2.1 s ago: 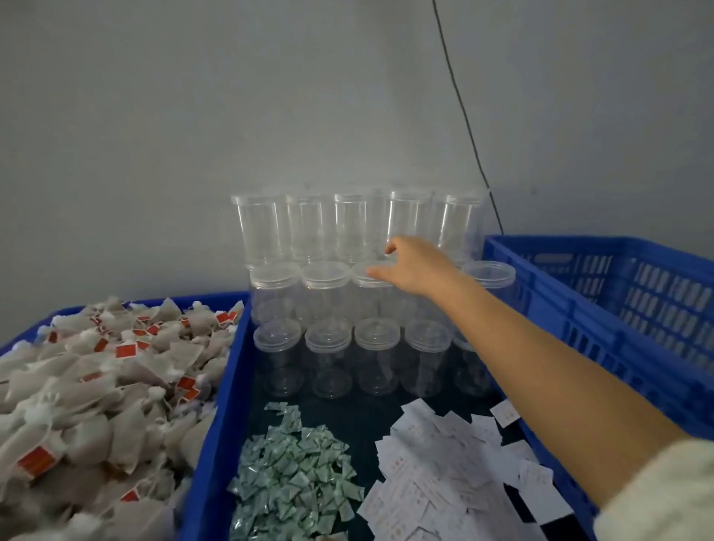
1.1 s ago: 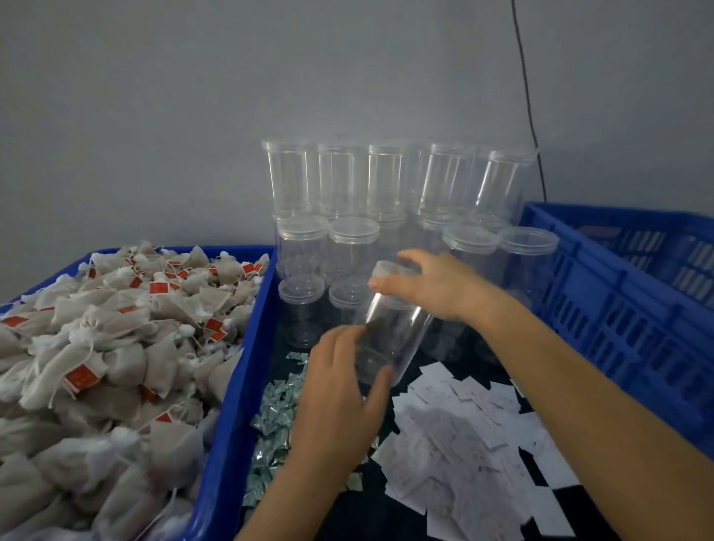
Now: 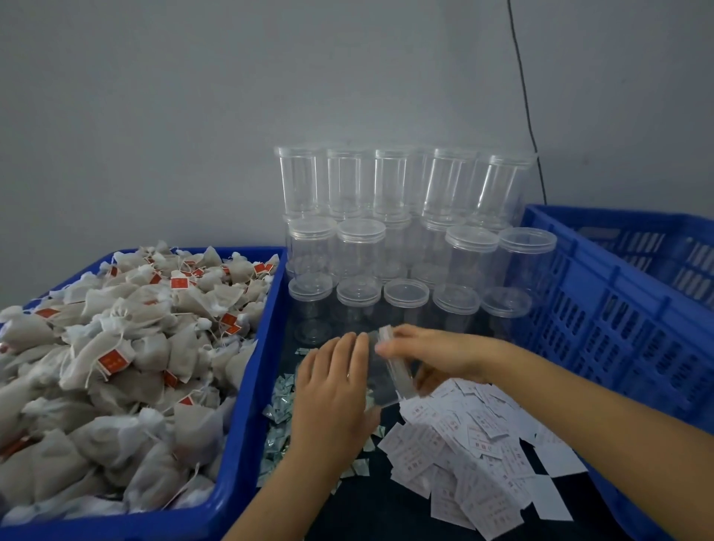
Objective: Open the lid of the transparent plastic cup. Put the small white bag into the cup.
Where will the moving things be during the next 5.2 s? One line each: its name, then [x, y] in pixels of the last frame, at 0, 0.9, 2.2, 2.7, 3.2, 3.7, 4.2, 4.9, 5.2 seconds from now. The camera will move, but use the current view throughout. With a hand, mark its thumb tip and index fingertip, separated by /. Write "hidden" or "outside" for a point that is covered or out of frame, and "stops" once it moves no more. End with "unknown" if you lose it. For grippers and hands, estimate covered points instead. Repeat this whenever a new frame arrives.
transparent plastic cup: [377, 371] [394, 430] [339, 362] [350, 356] [316, 382] [316, 395] [311, 395] [310, 405] [303, 402]
clear round lid: [396, 364] [416, 370] [388, 357] [382, 359] [372, 363] stops
small white tea bag: hidden hidden hidden hidden hidden [197, 329] [284, 331] [305, 397] [299, 438]
left hand: [376, 419]/[357, 346] [418, 440]/[402, 361] [374, 384]/[314, 323] [365, 384]/[328, 315] [187, 364]/[175, 339] [202, 317]/[194, 329] [282, 320]/[286, 308] [313, 366]/[315, 368] [282, 319]/[281, 320]
right hand: [370, 352]/[374, 347] [433, 404]/[365, 354] [366, 363]/[390, 342] [337, 379]/[342, 308] [296, 414]/[304, 335] [296, 429]/[301, 345] [290, 422]/[298, 342] [289, 432]/[293, 347] [284, 441]/[292, 350]

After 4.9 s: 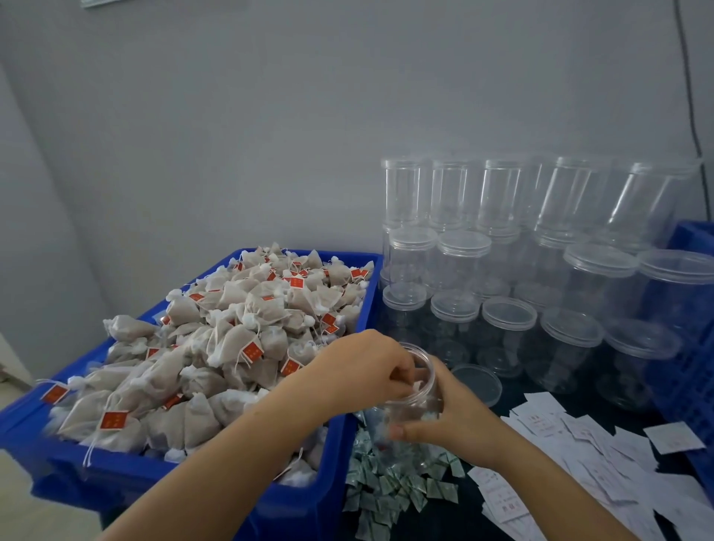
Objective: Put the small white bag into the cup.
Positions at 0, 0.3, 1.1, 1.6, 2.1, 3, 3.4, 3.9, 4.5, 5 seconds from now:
transparent plastic cup: [402, 415] [394, 411] [403, 413] [403, 416] [410, 417] [416, 426] [407, 426] [397, 421] [401, 427] [404, 424]
small white tea bag: [402, 407] [394, 447] [403, 454] [402, 457] hidden hidden hidden hidden hidden hidden
small white tea bag: hidden hidden hidden [344, 288] [410, 373] [415, 422] [409, 440] [397, 439] [401, 445] [404, 442]
small white tea bag: hidden hidden hidden hidden hidden hidden hidden hidden [241, 345] [360, 304]
left hand: [412, 377]/[412, 380] [384, 327]/[382, 328] [306, 303]/[310, 288] [341, 266]/[344, 264] [404, 346]/[418, 334] [418, 398]/[426, 400] [398, 390]/[417, 397] [276, 316]/[281, 298] [283, 311]/[276, 295] [372, 304]/[366, 297]
right hand: [386, 439]/[392, 356] [382, 447]/[390, 358] [390, 446]/[401, 362] [392, 453]/[400, 370] [392, 445]/[400, 365] [397, 458]/[406, 364] [394, 465]/[395, 368] [387, 467]/[392, 372] [393, 470]/[397, 376] [395, 466]/[400, 374]

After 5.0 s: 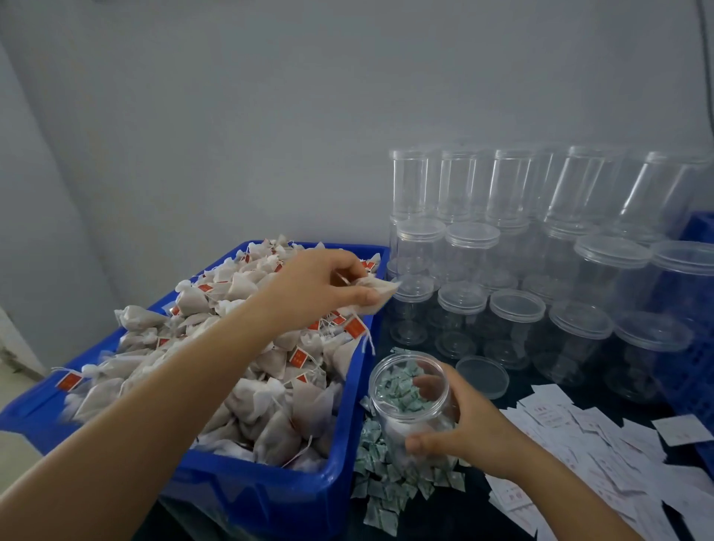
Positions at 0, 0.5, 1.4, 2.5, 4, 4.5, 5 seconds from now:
transparent plastic cup: [413, 413] [422, 413] [421, 411] [405, 417] [424, 430] [415, 423] [414, 425]
small white tea bag: [369, 293] [427, 382] [421, 413] [408, 417] hidden hidden hidden
small white tea bag: hidden hidden hidden [276, 302] [424, 412] [413, 419] [413, 421]
left hand: [381, 293]/[375, 287] [438, 376]/[427, 362] [367, 326]/[365, 323] [290, 299]/[284, 282] [439, 394]/[451, 381] [332, 317]/[335, 303] [293, 339]/[298, 320]
right hand: [404, 453]/[408, 364] [409, 444]/[414, 361] [409, 449]/[415, 368] [397, 459]/[399, 374] [411, 461]/[411, 369] [406, 468]/[409, 377] [405, 470]/[408, 375]

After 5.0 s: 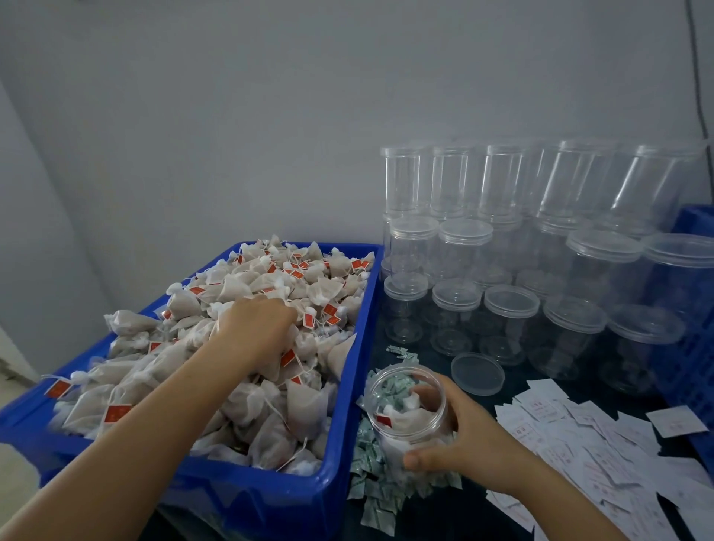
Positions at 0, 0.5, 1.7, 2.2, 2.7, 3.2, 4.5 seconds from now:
transparent plastic cup: [409, 424] [411, 425] [417, 430] [430, 440] [461, 444] [504, 455] [520, 456]
small white tea bag: hidden [291, 310] [417, 370] [435, 413] [462, 436] [505, 446] hidden
left hand: [287, 340]/[292, 320] [307, 303]/[295, 305] [421, 353]/[424, 357] [446, 389]/[442, 381] [465, 367]/[474, 367] [419, 400]/[418, 398] [529, 432]/[529, 412]
right hand: [401, 470]/[403, 374] [400, 470]/[404, 373] [406, 471]/[409, 376] [416, 475]/[417, 371] [455, 493]/[451, 397] [491, 499]/[492, 405] [501, 485]/[509, 397]

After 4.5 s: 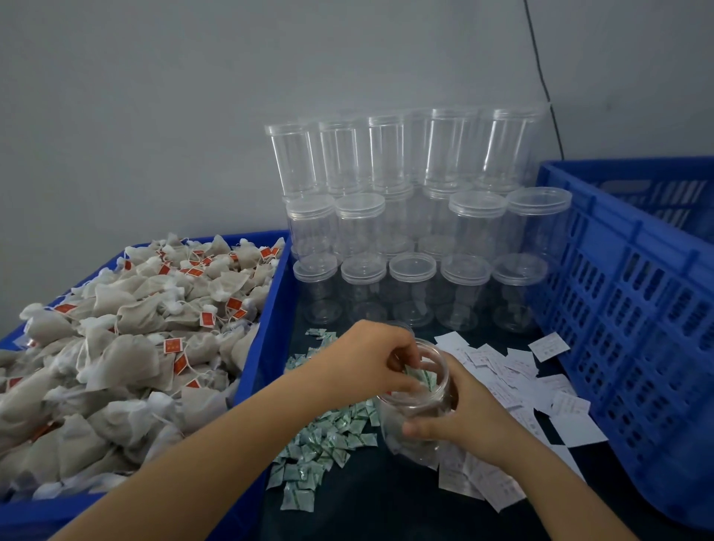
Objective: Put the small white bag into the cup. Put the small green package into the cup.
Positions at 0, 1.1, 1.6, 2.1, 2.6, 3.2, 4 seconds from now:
transparent plastic cup: [416, 407] [554, 422] [558, 414] [562, 407] [525, 389] [510, 389] [503, 391]
small white tea bag: hidden [553, 419] [559, 413] [564, 407] [526, 387] [515, 385] hidden
small green packet: [425, 380] [573, 414] [578, 408] [583, 403] [544, 380] [528, 378] [515, 382]
white paper slip: [548, 346] [548, 346] [551, 345] [538, 336] [529, 343] [496, 353] [496, 385]
left hand: [418, 384]/[417, 366] [527, 341]/[528, 341] [547, 352]/[540, 349] [529, 330]/[526, 334] [523, 323]/[536, 325] [495, 329]/[496, 337] [492, 343]/[486, 318]
right hand: [401, 437]/[405, 356] [526, 473]/[539, 368] unknown

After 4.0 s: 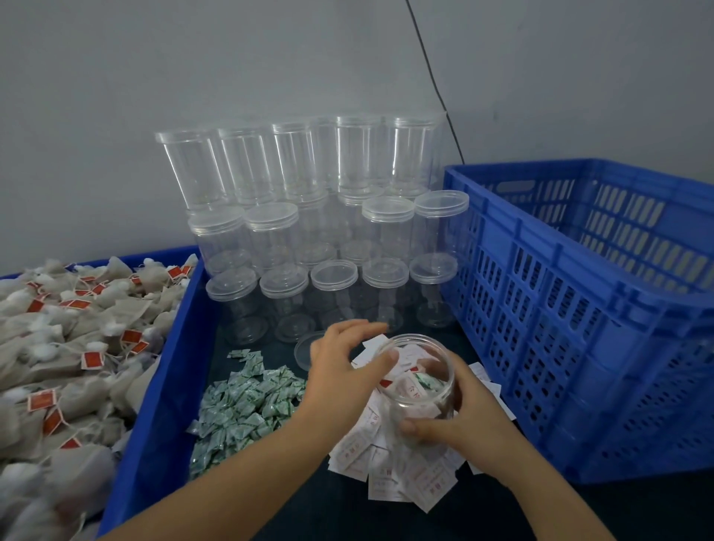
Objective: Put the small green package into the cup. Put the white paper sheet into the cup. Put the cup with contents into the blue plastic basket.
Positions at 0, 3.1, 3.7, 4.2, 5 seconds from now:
transparent plastic cup: [387, 238] [387, 238] [390, 234] [363, 227] [358, 366]
clear round lid: [388, 207] [388, 207] [388, 205] [359, 198] [371, 333]
left hand: [402, 347]/[394, 323] [453, 349]/[437, 320] [367, 325]/[361, 314] [345, 311]/[331, 283] [377, 404]/[342, 326]
right hand: [397, 438]/[412, 348] [558, 241]/[546, 240] [360, 212]/[394, 191] [325, 208]/[373, 179] [347, 332]/[347, 333]

